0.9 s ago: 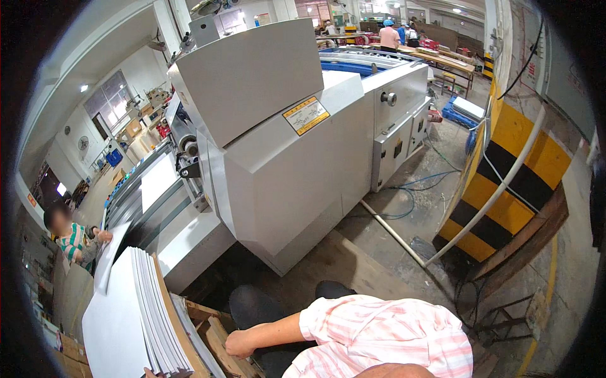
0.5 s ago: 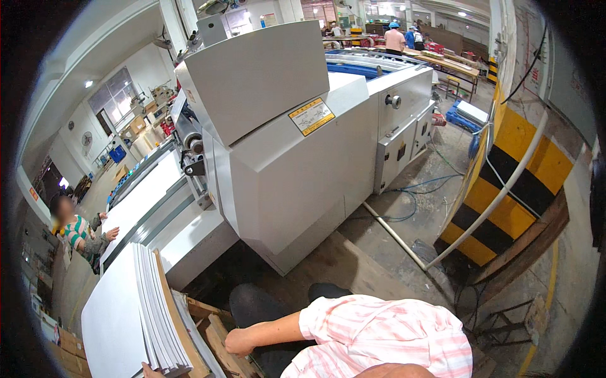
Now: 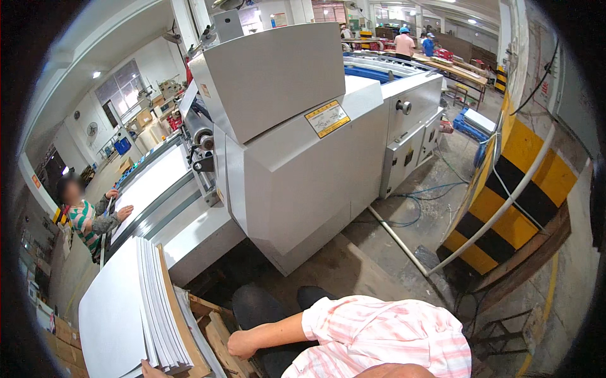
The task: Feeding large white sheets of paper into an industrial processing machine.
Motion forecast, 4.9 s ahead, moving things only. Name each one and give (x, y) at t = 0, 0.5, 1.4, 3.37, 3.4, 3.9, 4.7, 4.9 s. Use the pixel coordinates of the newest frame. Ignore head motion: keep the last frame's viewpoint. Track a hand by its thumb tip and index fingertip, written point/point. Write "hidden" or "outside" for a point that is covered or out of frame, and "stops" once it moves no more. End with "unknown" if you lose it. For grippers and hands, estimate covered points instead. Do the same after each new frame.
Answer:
left hand: (140, 359)/(144, 360) (145, 371)/(141, 370) (147, 371)/(143, 363) (149, 369)/(147, 364) (149, 369)/(146, 363) (147, 369)/(142, 365) (143, 371)/(139, 372) (144, 367)/(147, 366)
right hand: (243, 358)/(241, 350) (242, 362)/(240, 355) (149, 367)/(146, 360) (151, 366)/(151, 358) (152, 367)/(151, 358) (142, 359)/(143, 353) (136, 357)/(138, 352) (149, 355)/(149, 349)

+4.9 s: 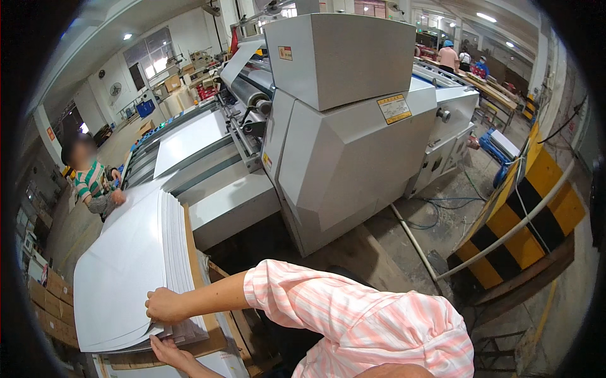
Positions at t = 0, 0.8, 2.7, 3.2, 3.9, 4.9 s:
right hand: (161, 322)/(161, 316) (154, 324)/(153, 317) (140, 319)/(138, 313) (163, 333)/(161, 323) (158, 326)/(155, 320) (144, 320)/(143, 315)

